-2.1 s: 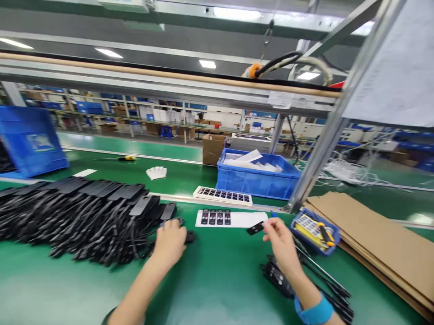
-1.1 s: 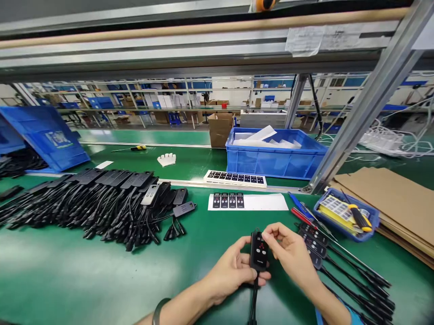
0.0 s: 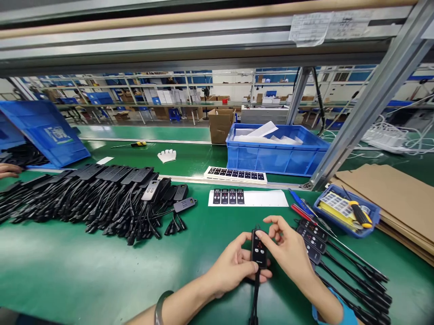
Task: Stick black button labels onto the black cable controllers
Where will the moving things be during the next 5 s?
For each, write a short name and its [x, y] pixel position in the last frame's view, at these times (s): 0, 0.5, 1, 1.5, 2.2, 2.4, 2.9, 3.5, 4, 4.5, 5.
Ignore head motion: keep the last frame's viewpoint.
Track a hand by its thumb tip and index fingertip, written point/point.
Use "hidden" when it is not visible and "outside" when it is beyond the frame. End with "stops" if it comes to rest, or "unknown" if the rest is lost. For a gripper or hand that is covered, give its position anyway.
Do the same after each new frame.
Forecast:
black cable controller: [258, 248] [251, 240] [257, 251] [293, 277] stops
black cable controller: hidden hidden hidden hidden [174, 193] [182, 195] [244, 232] [255, 242] [256, 243] [254, 242] [248, 239]
black button label: [259, 247] [251, 239] [257, 249] [293, 274] stops
black button label: [240, 196] [240, 196] [240, 196] [240, 196] [262, 201] [262, 214] [260, 229] [256, 241] [257, 242] [254, 241] [248, 238]
left hand: [265, 266]/[260, 243] [252, 235]/[253, 232] [241, 226]/[247, 225] [229, 222]/[225, 206] [183, 205]/[187, 196] [180, 205]/[183, 195] [251, 246]/[248, 228] [259, 264]/[259, 237] [263, 259]/[261, 237] [252, 245]/[256, 238] [250, 234]/[251, 232]
right hand: [259, 230]/[264, 223] [253, 240]/[249, 218] [258, 263]/[249, 230] [259, 211]/[251, 204] [275, 196]/[274, 199] [275, 212]/[275, 212] [270, 218]/[270, 223] [257, 226]/[259, 231] [257, 227]/[259, 232] [252, 236]/[253, 220] [252, 236]/[246, 216]

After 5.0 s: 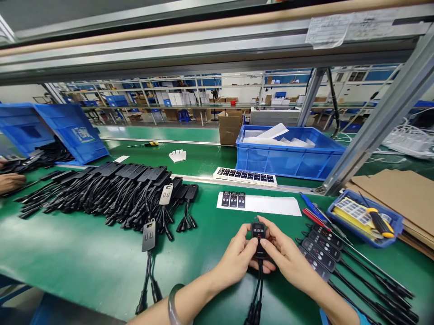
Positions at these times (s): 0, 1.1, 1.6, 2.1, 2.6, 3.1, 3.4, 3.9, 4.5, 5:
black cable controller: [258, 240] [293, 289] stops
black cable controller: [149, 236] hidden hidden hidden [245, 220] [262, 237] [263, 240] [265, 241] [264, 241] [258, 238]
black button label: [258, 239] [293, 288] stops
black button label: [241, 200] [241, 200] [241, 200] [253, 204] [278, 226] [263, 237] [264, 239] [265, 241] [264, 240] [258, 238]
left hand: [262, 235]/[262, 234] [178, 232]/[184, 212] unknown
right hand: [263, 237]/[257, 217] [255, 207]/[250, 205] [244, 193]/[244, 193] [254, 194]/[260, 201] [286, 214]/[287, 220] [267, 226]/[269, 228] [265, 229]/[266, 231] [266, 228]/[272, 226] [263, 231]/[263, 221] [259, 241]/[250, 222]

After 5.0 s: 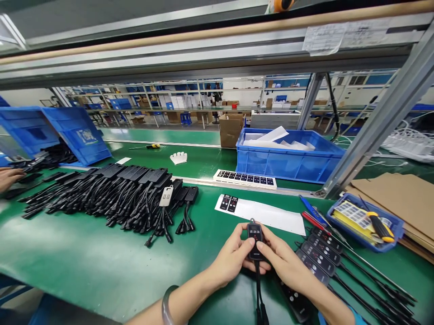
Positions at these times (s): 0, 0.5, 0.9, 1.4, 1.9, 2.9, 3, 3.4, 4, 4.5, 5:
black cable controller: [256, 241] [259, 266] [264, 281] stops
black cable controller: [191, 193] [191, 193] [191, 193] [191, 193] [210, 198] [261, 241] [261, 242] [262, 242] [262, 243] [255, 240] [254, 236]
black button label: [256, 240] [259, 265] [264, 280] stops
black button label: [233, 205] [233, 205] [233, 205] [230, 208] [263, 217] [263, 240] [263, 240] [264, 242] [263, 243] [255, 239] [254, 235]
left hand: [258, 238]/[257, 234] [265, 269]/[257, 246] [224, 221]/[232, 207] [213, 212]/[220, 202] [208, 207]/[207, 191] [267, 259]/[262, 236] [267, 256]/[262, 237] [269, 256]/[263, 241] [268, 260]/[262, 244] [250, 230]/[253, 236] [244, 224]/[249, 229]
right hand: [257, 244]/[249, 225] [276, 233]/[268, 225] [248, 208]/[246, 207] [239, 202]/[238, 206] [275, 216]/[276, 219] [266, 226]/[268, 230] [265, 226]/[268, 230] [266, 226]/[269, 231] [266, 227]/[269, 221] [248, 259]/[251, 217] [253, 233]/[252, 221]

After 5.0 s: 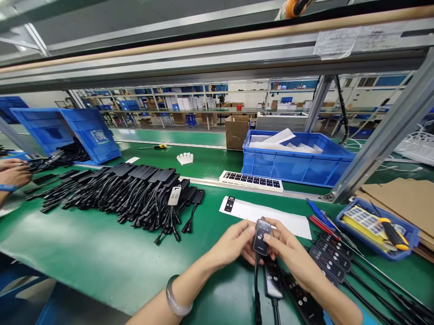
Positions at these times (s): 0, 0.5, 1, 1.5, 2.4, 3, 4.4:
black cable controller: [262, 237] [249, 253] [250, 251] [250, 252] [251, 253] [252, 253] [249, 273]
black button label: [262, 237] [249, 251] [251, 250] [251, 251] [251, 252] [252, 253] [249, 267]
left hand: [253, 224]/[257, 230] [244, 225]/[247, 230] [250, 247]/[256, 240] [251, 247]/[257, 240] [252, 249]/[256, 239] [253, 249]/[256, 240] [213, 219]/[223, 197]
right hand: [262, 234]/[260, 222] [249, 246]/[251, 236] [252, 245]/[254, 232] [252, 246]/[255, 234] [252, 248]/[255, 235] [253, 247]/[255, 234] [232, 199]/[234, 198]

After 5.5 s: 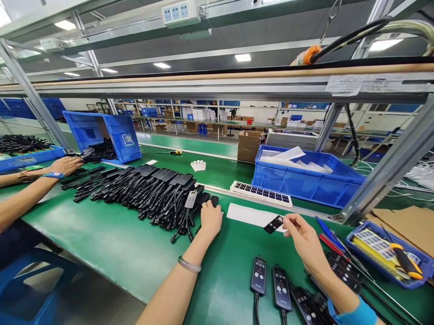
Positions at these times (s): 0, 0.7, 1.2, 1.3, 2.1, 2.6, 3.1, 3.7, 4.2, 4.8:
black cable controller: [281, 288] [281, 288] [281, 288] [281, 288] [281, 288] [281, 288] [281, 288] [281, 288] [281, 288] [287, 318]
black cable controller: [258, 275] [258, 275] [258, 275] [258, 275] [258, 275] [258, 275] [258, 275] [258, 275] [264, 323] [281, 320]
black cable controller: [214, 202] [255, 228] [278, 250] [278, 250] [280, 250] [276, 247] [273, 252] [238, 271] [255, 324] [273, 323]
black button label: [281, 287] [281, 287] [281, 287] [281, 287] [281, 287] [281, 287] [281, 287] [281, 287] [281, 287] [288, 317]
black button label: [274, 224] [288, 239] [282, 247] [280, 247] [281, 248] [277, 245] [273, 249] [239, 270] hidden hidden
left hand: [220, 212]/[218, 206] [266, 237]/[262, 232] [284, 270]/[281, 248] [284, 272]/[282, 250] [286, 264]/[286, 252] [273, 242]/[280, 248] [277, 248]/[277, 249] [246, 283]/[244, 246] outside/[260, 318] outside/[295, 316]
right hand: [284, 219]/[282, 222] [298, 233]/[295, 236] [286, 239]/[286, 242] [284, 241]/[284, 244] [282, 241]/[284, 245] [271, 254]/[271, 238] [275, 248]/[267, 235] [269, 323]/[267, 323] unknown

